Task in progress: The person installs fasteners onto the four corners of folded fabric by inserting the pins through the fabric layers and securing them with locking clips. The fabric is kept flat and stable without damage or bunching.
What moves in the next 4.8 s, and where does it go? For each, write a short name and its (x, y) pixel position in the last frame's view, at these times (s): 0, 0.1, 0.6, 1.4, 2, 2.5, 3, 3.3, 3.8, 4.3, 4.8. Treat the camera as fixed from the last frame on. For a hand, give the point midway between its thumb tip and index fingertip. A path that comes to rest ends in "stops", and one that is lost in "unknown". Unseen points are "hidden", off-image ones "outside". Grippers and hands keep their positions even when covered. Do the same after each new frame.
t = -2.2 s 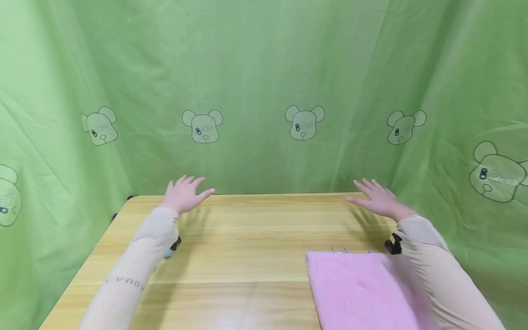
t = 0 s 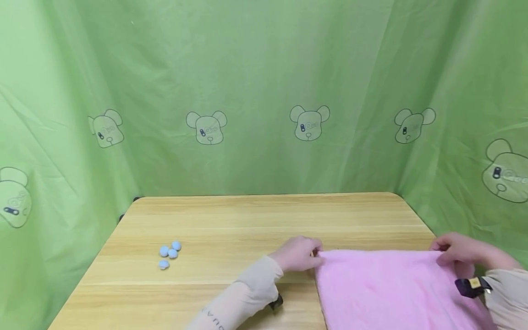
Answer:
pink folded fabric: (394, 291) (394, 292) (383, 289) (312, 281) (276, 274) (264, 261) stops
left hand: (334, 257) (334, 257) (316, 248) (252, 234) (221, 224) (213, 217) (218, 217) (217, 216) (218, 216) (255, 231) (298, 266)

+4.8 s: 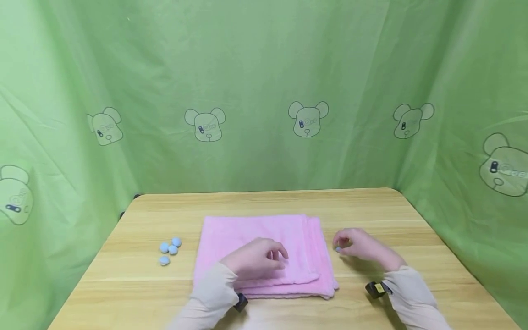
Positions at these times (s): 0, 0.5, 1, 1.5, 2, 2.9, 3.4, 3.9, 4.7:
blue-headed fastener pin: (338, 249) (338, 250) (335, 242) (321, 224) (290, 239) (281, 236) hidden hidden hidden
left hand: (297, 261) (301, 280) (304, 267) (296, 238) (285, 225) (289, 227) (296, 230) (297, 234) (223, 219)
right hand: (347, 249) (348, 251) (345, 242) (332, 224) (302, 237) (293, 235) (299, 222) (296, 233) (296, 236)

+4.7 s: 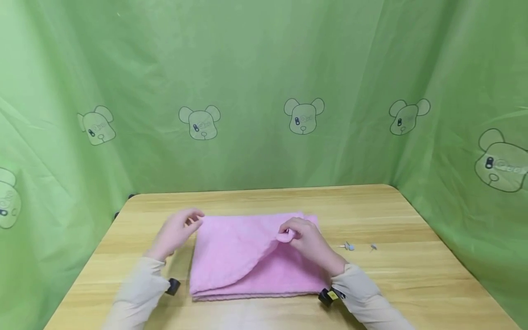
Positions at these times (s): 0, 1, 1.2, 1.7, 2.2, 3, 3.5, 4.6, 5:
round blue locking clip: hidden hidden (177, 238) (197, 216) (239, 208) (271, 224) (272, 225) (274, 229) (275, 230)
left hand: (219, 218) (190, 242) (193, 237) (216, 215) (256, 207) (284, 224) (285, 225) (287, 229) (289, 231)

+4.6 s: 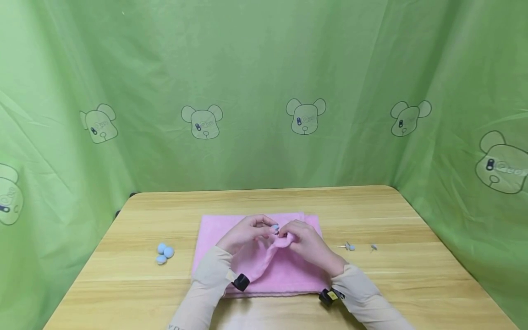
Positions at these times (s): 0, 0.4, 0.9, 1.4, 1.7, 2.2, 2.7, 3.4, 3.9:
round blue locking clip: (276, 228) (277, 230) (277, 229) (281, 231) (274, 229) (263, 225) (250, 226) stops
left hand: (289, 229) (291, 230) (285, 228) (293, 240) (293, 235) (271, 218) (254, 223) (278, 220) (314, 272)
right hand: (291, 239) (292, 238) (294, 237) (294, 237) (295, 234) (325, 210) (371, 218) (388, 244) (384, 247)

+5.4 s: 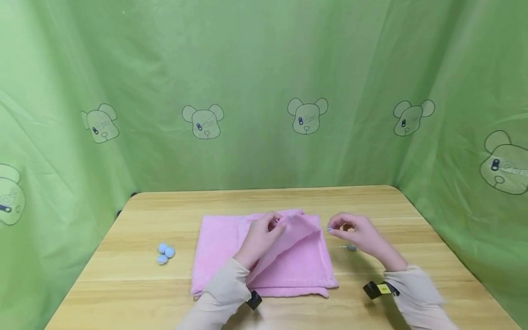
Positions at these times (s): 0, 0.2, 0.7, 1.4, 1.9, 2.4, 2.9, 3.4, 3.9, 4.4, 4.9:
round blue locking clip: (169, 252) (169, 252) (169, 252) (169, 252) (169, 252) (169, 252) (169, 252) (171, 252) (174, 251) (175, 249) (182, 240)
blue-headed fastener pin: (330, 229) (315, 234) (299, 238) (294, 235) hidden hidden hidden hidden hidden hidden hidden
left hand: (298, 222) (297, 221) (301, 222) (306, 226) (310, 227) (307, 227) (242, 224) (194, 243) (189, 249) (189, 247) (201, 238)
right hand: (341, 229) (327, 233) (311, 236) (308, 231) (306, 227) (308, 229) (308, 231) stops

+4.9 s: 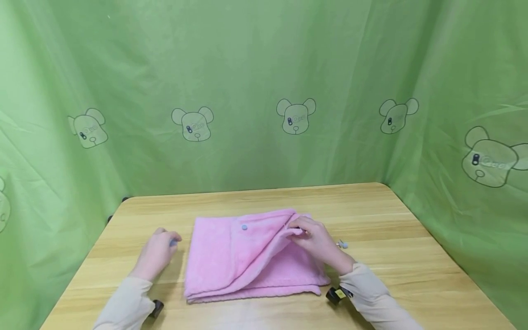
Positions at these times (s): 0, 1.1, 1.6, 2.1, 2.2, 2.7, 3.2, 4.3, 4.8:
round blue locking clip: (173, 242) (252, 204) (277, 217) (280, 223) (280, 223) (281, 225) (281, 225) (282, 225) (272, 222)
left hand: (193, 240) (269, 204) (289, 216) (294, 223) (294, 224) (294, 226) (294, 226) (294, 227) (301, 231)

